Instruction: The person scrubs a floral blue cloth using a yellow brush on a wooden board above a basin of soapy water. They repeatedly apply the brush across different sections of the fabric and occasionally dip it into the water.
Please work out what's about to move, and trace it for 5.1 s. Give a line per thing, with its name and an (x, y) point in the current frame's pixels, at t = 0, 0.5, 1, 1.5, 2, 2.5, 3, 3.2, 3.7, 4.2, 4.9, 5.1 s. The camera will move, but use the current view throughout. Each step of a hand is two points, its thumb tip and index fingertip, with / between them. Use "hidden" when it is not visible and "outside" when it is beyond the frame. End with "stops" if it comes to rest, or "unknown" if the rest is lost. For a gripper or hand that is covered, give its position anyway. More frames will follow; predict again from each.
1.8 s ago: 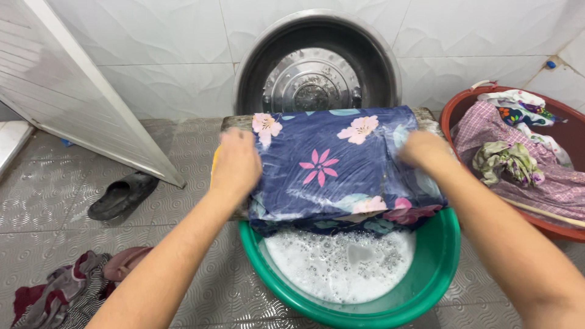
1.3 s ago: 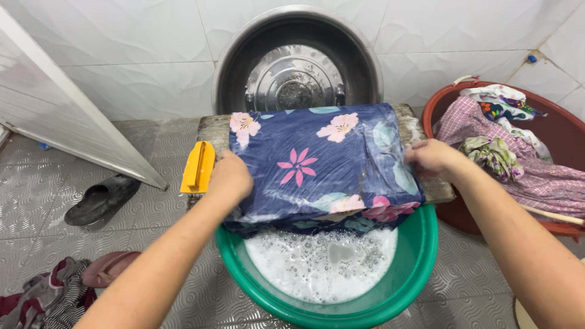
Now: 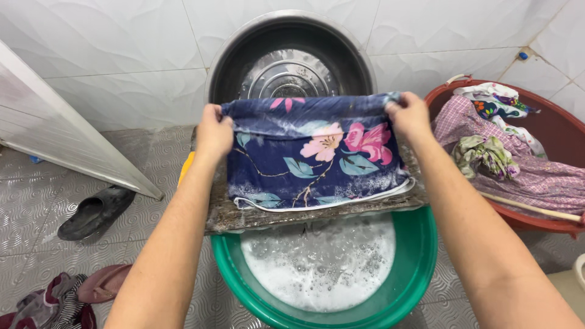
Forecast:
blue floral cloth: (315, 152) (311, 159) (311, 150) (312, 160) (312, 162) (314, 163) (317, 165) (316, 167) (307, 172) stops
yellow scrub brush: (187, 168) (187, 168) (187, 168) (187, 168) (187, 168) (187, 168) (187, 168) (187, 168) (197, 175) (294, 169) (307, 274) (293, 243)
left hand: (229, 119)/(222, 113) (241, 205)/(243, 197) (229, 187)/(235, 175) (232, 222)/(253, 206) (244, 205)/(244, 202) (301, 183)/(293, 159) (281, 194)/(267, 167) (263, 193)/(252, 175) (201, 173)/(182, 168) (282, 184)/(292, 172) (259, 191)/(251, 166) (261, 192)/(253, 167)
right hand: (388, 103)/(389, 99) (404, 198)/(397, 181) (411, 163)/(414, 153) (415, 197)/(413, 189) (395, 175)/(399, 165) (307, 184)/(304, 156) (290, 169)/(293, 145) (276, 199)/(264, 175) (260, 185)/(260, 158) (284, 168)/(282, 161) (319, 288)/(307, 264) (305, 264)/(273, 238)

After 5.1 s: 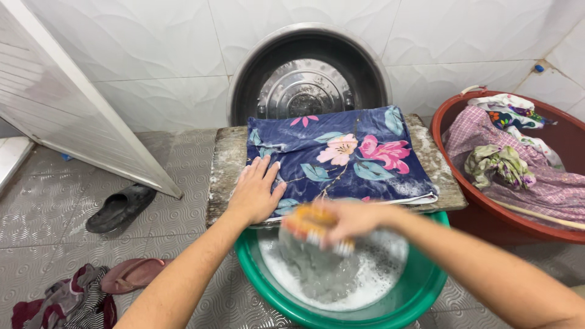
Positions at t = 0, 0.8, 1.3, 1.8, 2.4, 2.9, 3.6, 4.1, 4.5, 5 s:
yellow scrub brush: (317, 228) (342, 142) (314, 159) (284, 184) (300, 137) (295, 146) (301, 181) (345, 153) (336, 167) (373, 157)
left hand: (284, 185)/(276, 163) (282, 185)/(276, 163) (277, 187)/(274, 166) (262, 210)/(253, 166) (258, 217)/(245, 162) (256, 216)/(243, 162) (263, 195)/(249, 164) (289, 173)/(282, 153) (302, 175)/(289, 151) unknown
right hand: (326, 249)/(296, 227) (331, 153)/(339, 135) (307, 170)/(311, 150) (290, 200)/(289, 179) (288, 153)/(291, 133) (285, 158)/(292, 143) (303, 196)/(298, 174) (340, 166)/(349, 152) (333, 182)/(336, 160) (365, 167)/(371, 154)

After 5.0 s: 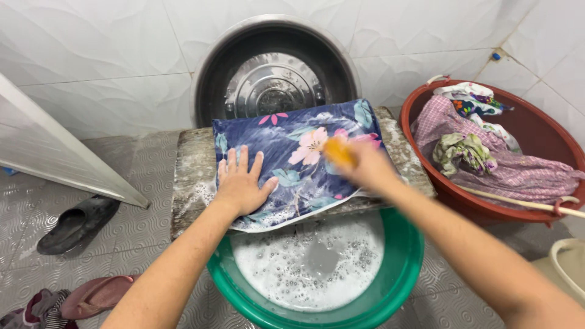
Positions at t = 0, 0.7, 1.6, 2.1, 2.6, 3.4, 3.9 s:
yellow scrub brush: (342, 154) (339, 175) (359, 118) (351, 130) (327, 142) (297, 198) (261, 215)
right hand: (335, 164)/(340, 150) (332, 189)/(340, 168) (343, 126)/(360, 116) (342, 133)/(357, 124) (312, 155)/(323, 141) (296, 213)/(304, 189) (265, 227)/(265, 196)

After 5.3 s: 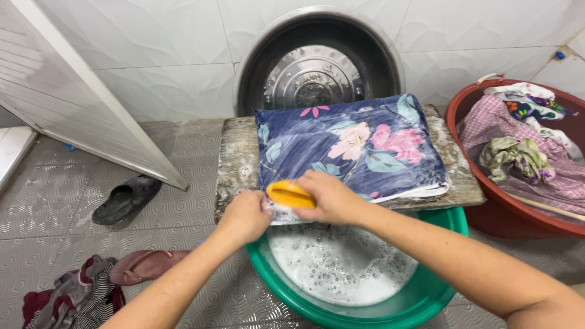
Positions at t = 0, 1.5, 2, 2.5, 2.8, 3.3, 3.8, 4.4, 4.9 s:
yellow scrub brush: (292, 195) (347, 176) (354, 157) (454, 115) (463, 117) (392, 126) (352, 137) (369, 129) (400, 146)
left hand: (269, 208)/(261, 209) (278, 169)/(273, 155) (322, 173)/(312, 148) (404, 186)/(396, 171) (435, 175)/(434, 174) (435, 193)/(437, 190) (296, 153)/(284, 130) (284, 159)/(268, 131) (281, 166)/(263, 134)
right hand: (302, 203)/(300, 180) (349, 193)/(352, 172) (351, 171)/(359, 153) (446, 108)/(451, 112) (458, 111)/(457, 116) (388, 143)/(397, 124) (358, 146)/(368, 127) (365, 143)/(372, 122) (392, 156)/(405, 144)

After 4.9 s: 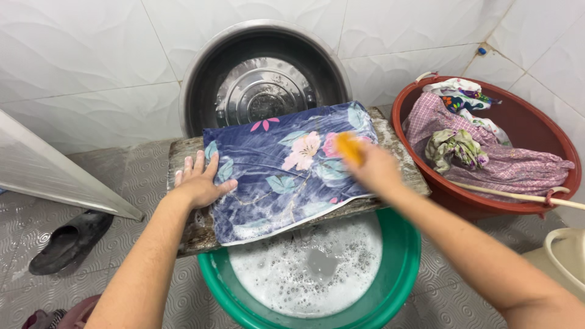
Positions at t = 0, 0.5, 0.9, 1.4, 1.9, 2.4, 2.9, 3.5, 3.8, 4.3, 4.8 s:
yellow scrub brush: (351, 151) (283, 165) (275, 129) (354, 112) (229, 183) (243, 214) (251, 202) (284, 173) (329, 140) (346, 132) (345, 146)
left hand: (236, 183)/(215, 153) (235, 190)/(203, 158) (235, 199)/(201, 163) (232, 210)/(196, 167) (218, 228)/(197, 166) (205, 211)/(200, 167) (202, 208)/(198, 168) (222, 172)/(208, 149) (229, 177)/(219, 155) stops
right hand: (345, 161)/(356, 149) (287, 178)/(285, 156) (266, 128)/(278, 130) (343, 117)/(362, 113) (233, 201)/(228, 177) (254, 233)/(243, 209) (263, 222)/(246, 196) (292, 191)/(289, 172) (323, 152)/(331, 139) (336, 146)/(343, 140) (340, 163)/(345, 148)

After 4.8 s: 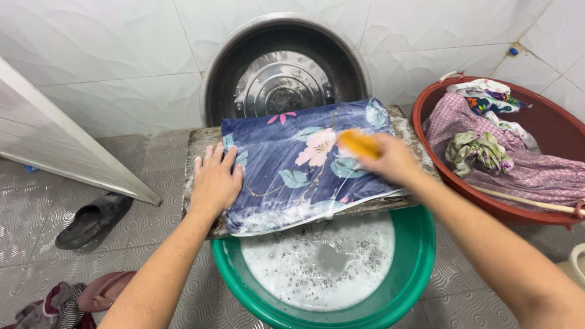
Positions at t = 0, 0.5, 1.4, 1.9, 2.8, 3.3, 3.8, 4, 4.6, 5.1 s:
yellow scrub brush: (360, 144) (386, 152) (317, 193) (277, 213) (348, 117) (377, 108) (251, 136) (338, 108) (240, 147) (246, 198)
left hand: (240, 167)/(233, 147) (239, 166)/(231, 146) (238, 167)/(232, 147) (238, 166)/(231, 146) (241, 166)/(234, 145) (240, 164)/(227, 141) (240, 165)/(227, 141) (238, 165)/(227, 144) (220, 162)/(205, 137) (218, 159)/(220, 147)
right hand: (355, 162)/(360, 146) (375, 170)/(375, 150) (329, 211)/(314, 185) (291, 231)/(278, 202) (335, 117)/(350, 114) (366, 111)/(383, 111) (248, 149)/(259, 131) (328, 109)/(341, 114) (241, 161)/(245, 137) (257, 217)/(241, 186)

